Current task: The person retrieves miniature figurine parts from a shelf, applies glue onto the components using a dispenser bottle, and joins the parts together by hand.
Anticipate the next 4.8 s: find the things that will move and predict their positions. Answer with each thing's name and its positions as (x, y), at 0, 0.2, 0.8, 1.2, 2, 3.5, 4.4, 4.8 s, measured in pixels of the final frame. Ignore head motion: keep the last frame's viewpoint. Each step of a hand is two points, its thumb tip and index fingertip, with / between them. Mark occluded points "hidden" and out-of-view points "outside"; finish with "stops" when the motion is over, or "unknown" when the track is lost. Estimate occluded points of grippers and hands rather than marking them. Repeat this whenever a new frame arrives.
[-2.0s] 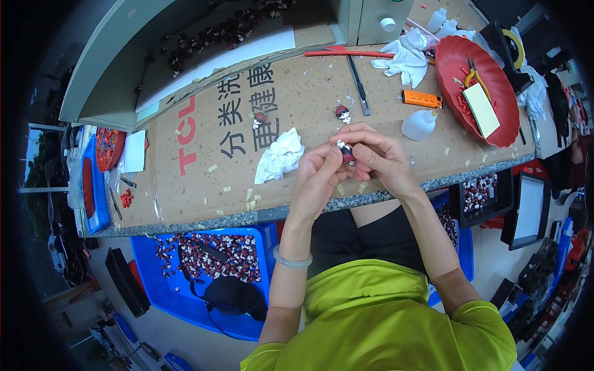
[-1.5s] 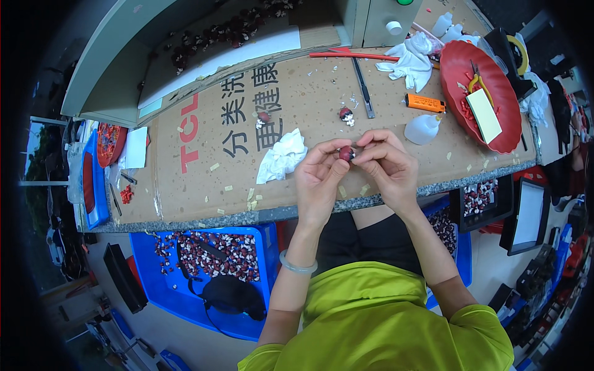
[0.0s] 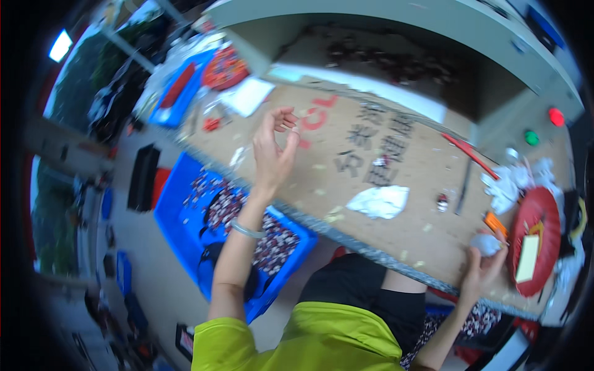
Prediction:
small red-haired figurine: hidden hidden hidden (428, 140) (428, 234) (426, 232) (425, 237) (423, 245)
translucent glue bottle with yellow nozzle: (485, 245) (484, 246) (482, 247) (490, 252) (461, 270) (457, 271) (484, 250) (485, 245)
left hand: (293, 130)/(288, 111) (364, 84)/(363, 71) (414, 53)/(415, 51) (431, 147)/(438, 131) (428, 242)/(435, 227) (424, 238)/(433, 227) (423, 245)/(431, 229) (422, 253)/(430, 229)
right hand: (476, 248)/(499, 231) (474, 248)/(497, 232) (471, 248)/(494, 234) (481, 249)/(496, 236) (445, 271)/(468, 263) (441, 271)/(461, 260) (474, 254)/(492, 241) (453, 271)/(474, 264)

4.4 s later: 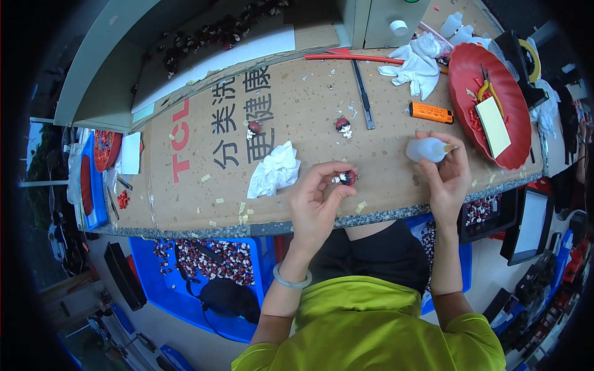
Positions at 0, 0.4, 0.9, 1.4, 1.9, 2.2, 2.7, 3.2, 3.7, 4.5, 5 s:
small red-haired figurine: (345, 177) (349, 187) (354, 185) (343, 190) (343, 192) (343, 192) (343, 189) (344, 181) (346, 180) (350, 189) (350, 189)
left hand: (351, 186)/(346, 165) (354, 196)/(344, 167) (365, 196)/(341, 154) (356, 193)/(343, 169) stops
right hand: (419, 160)/(432, 134) (400, 196)/(420, 178) (356, 190)/(350, 171) (350, 189)/(343, 179) (350, 191)/(343, 181) (350, 191)/(343, 181) (349, 189)/(343, 179) (348, 182)/(342, 171) (345, 186)/(354, 167) (350, 189)/(353, 181) (349, 190)/(352, 181)

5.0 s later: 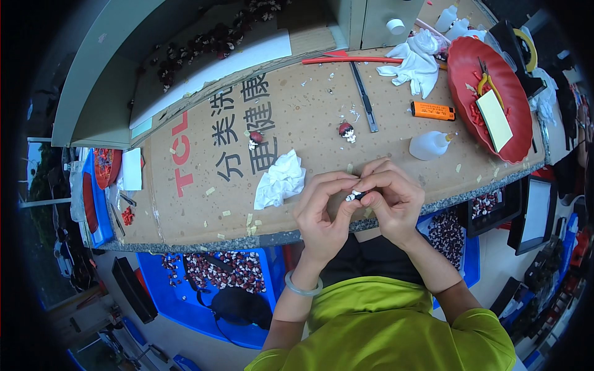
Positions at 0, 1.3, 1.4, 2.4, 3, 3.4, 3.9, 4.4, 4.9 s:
small red-haired figurine: (357, 195) (348, 189) (348, 189) (329, 199) (331, 190) (241, 267) hidden hidden hidden
translucent glue bottle with yellow nozzle: (429, 146) (429, 146) (429, 146) (429, 146) (427, 145) (434, 142) (425, 142) (426, 144) (447, 149)
left hand: (361, 196)/(351, 181) (351, 193)/(345, 180) (351, 193)/(345, 179) (336, 197)/(336, 190) (336, 191)/(331, 180) (245, 267)/(235, 255) (166, 273)/(163, 268) (230, 11)/(231, 8) (253, 56)/(253, 42)
right hand: (357, 196)/(359, 187) (359, 186)/(361, 178) (360, 184)/(361, 177) (439, 170)/(482, 153) (421, 150)/(433, 129) (432, 149)/(441, 127) (415, 144)/(431, 116) (414, 147)/(422, 130) (436, 153)/(443, 125)

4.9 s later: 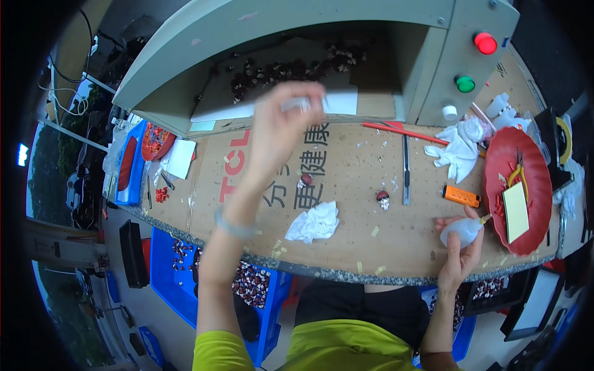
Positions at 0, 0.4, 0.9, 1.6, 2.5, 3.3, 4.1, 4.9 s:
small red-haired figurine: (311, 104) (360, 229) (359, 228) (362, 229) (363, 229) (366, 231) (374, 253) (371, 251)
translucent glue bottle with yellow nozzle: (461, 232) (420, 246) (414, 255) (410, 258) (409, 260) (441, 239) (444, 228) (444, 228)
left hand: (316, 107)/(320, 92) (365, 239)/(366, 219) (363, 236)/(364, 219) (365, 237)/(366, 219) (364, 236)/(368, 220) (367, 238)/(366, 222) (372, 256)/(365, 225) (377, 257)/(375, 234)
right hand: (451, 233)/(465, 208) (409, 255)/(431, 233) (401, 261)/(421, 242) (399, 262)/(417, 243) (399, 264)/(417, 246) (434, 241)/(452, 216) (373, 261)/(374, 236) (374, 249)/(372, 244)

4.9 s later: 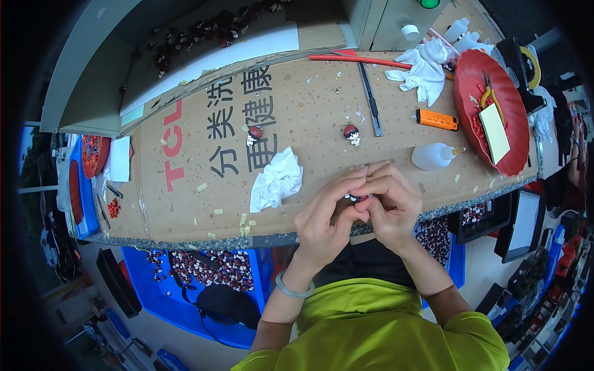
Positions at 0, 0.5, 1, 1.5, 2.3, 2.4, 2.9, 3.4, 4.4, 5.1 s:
small red-haired figurine: (356, 197) (355, 196) (356, 197) (356, 197) (356, 194) (356, 194) (357, 193) (356, 200) (352, 189) (343, 174)
translucent glue bottle with yellow nozzle: (432, 156) (432, 156) (432, 156) (432, 156) (432, 156) (432, 156) (432, 156) (432, 156) (431, 155) (413, 186)
left hand: (364, 202)/(358, 176) (363, 201)/(359, 176) (365, 204)/(358, 178) (366, 204)/(358, 180) (368, 204)/(358, 175) (368, 204)/(358, 175) (370, 205)/(357, 174) (333, 195)/(355, 182) (347, 192)/(357, 179) (353, 182)/(344, 163)
right hand: (358, 194)/(357, 188) (358, 194)/(358, 188) (358, 194)/(358, 190) (358, 195)/(358, 191) (357, 195)/(357, 187) (357, 194)/(356, 187) (357, 195)/(357, 185) (362, 204)/(351, 188) (417, 163)/(447, 132) (397, 201)/(419, 170)

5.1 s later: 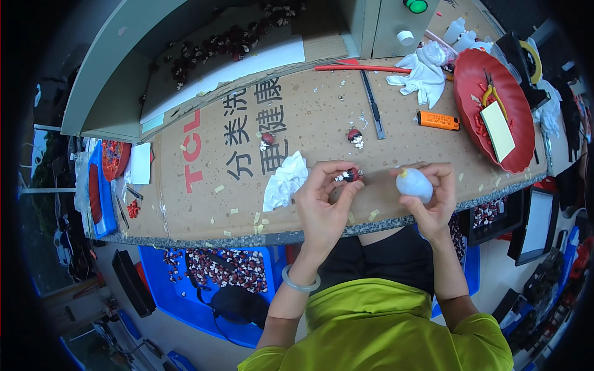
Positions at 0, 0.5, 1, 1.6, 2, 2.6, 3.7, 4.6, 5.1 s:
small red-haired figurine: (349, 175) (346, 175) (346, 175) (345, 176) (344, 177) (354, 185) (358, 192) stops
translucent glue bottle with yellow nozzle: (414, 185) (413, 190) (409, 189) (409, 193) (414, 189) (428, 149) stops
right hand: (400, 200)/(421, 170) (397, 201)/(414, 173) (393, 200)/(409, 174) (393, 206)/(410, 177) (401, 201)/(415, 173) (443, 167)/(468, 148) (362, 191)/(357, 180) (362, 193)/(359, 185) (358, 197)/(360, 189)

